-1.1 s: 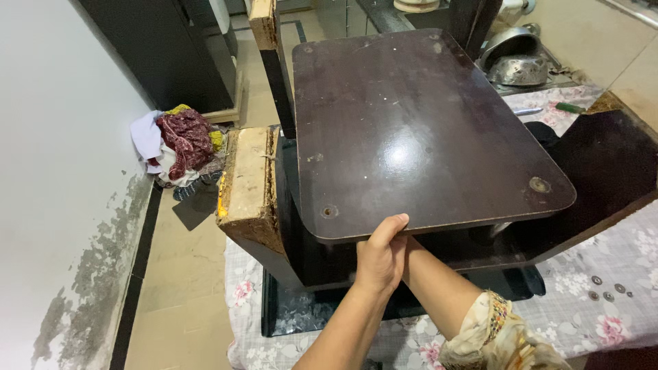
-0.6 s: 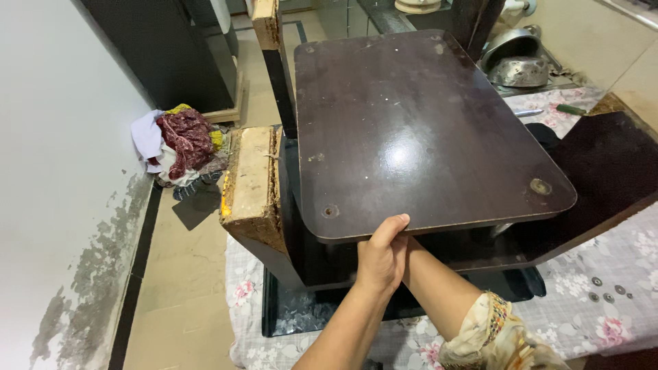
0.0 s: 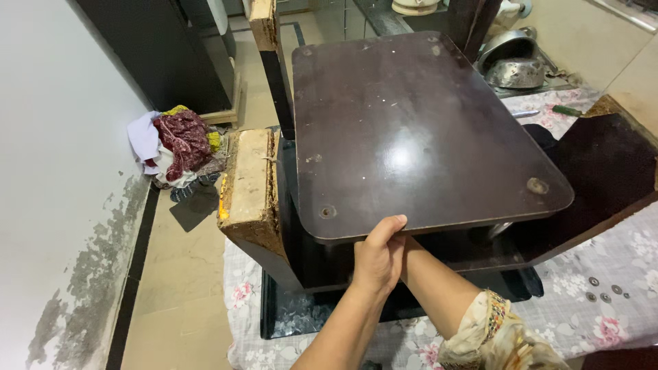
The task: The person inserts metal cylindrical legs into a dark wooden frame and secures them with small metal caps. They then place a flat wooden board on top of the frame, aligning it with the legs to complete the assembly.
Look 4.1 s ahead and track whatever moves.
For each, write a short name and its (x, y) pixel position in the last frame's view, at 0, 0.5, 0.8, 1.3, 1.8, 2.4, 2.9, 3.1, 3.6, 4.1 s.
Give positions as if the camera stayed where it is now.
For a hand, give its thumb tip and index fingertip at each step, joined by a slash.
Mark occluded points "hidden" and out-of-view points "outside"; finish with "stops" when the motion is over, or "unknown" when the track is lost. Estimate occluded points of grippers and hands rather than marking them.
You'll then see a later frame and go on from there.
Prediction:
left hand: (398, 219)/(394, 219) (398, 220)/(397, 221) (397, 223)/(396, 223) (395, 221)/(396, 218) (377, 261)/(378, 259) (334, 239)/(323, 217) (331, 228)/(318, 205) stops
right hand: (372, 218)/(360, 223) (385, 217)/(370, 213) (383, 212)/(370, 210) (479, 209)/(457, 180) (461, 204)/(452, 182) (466, 203)/(458, 180) stops

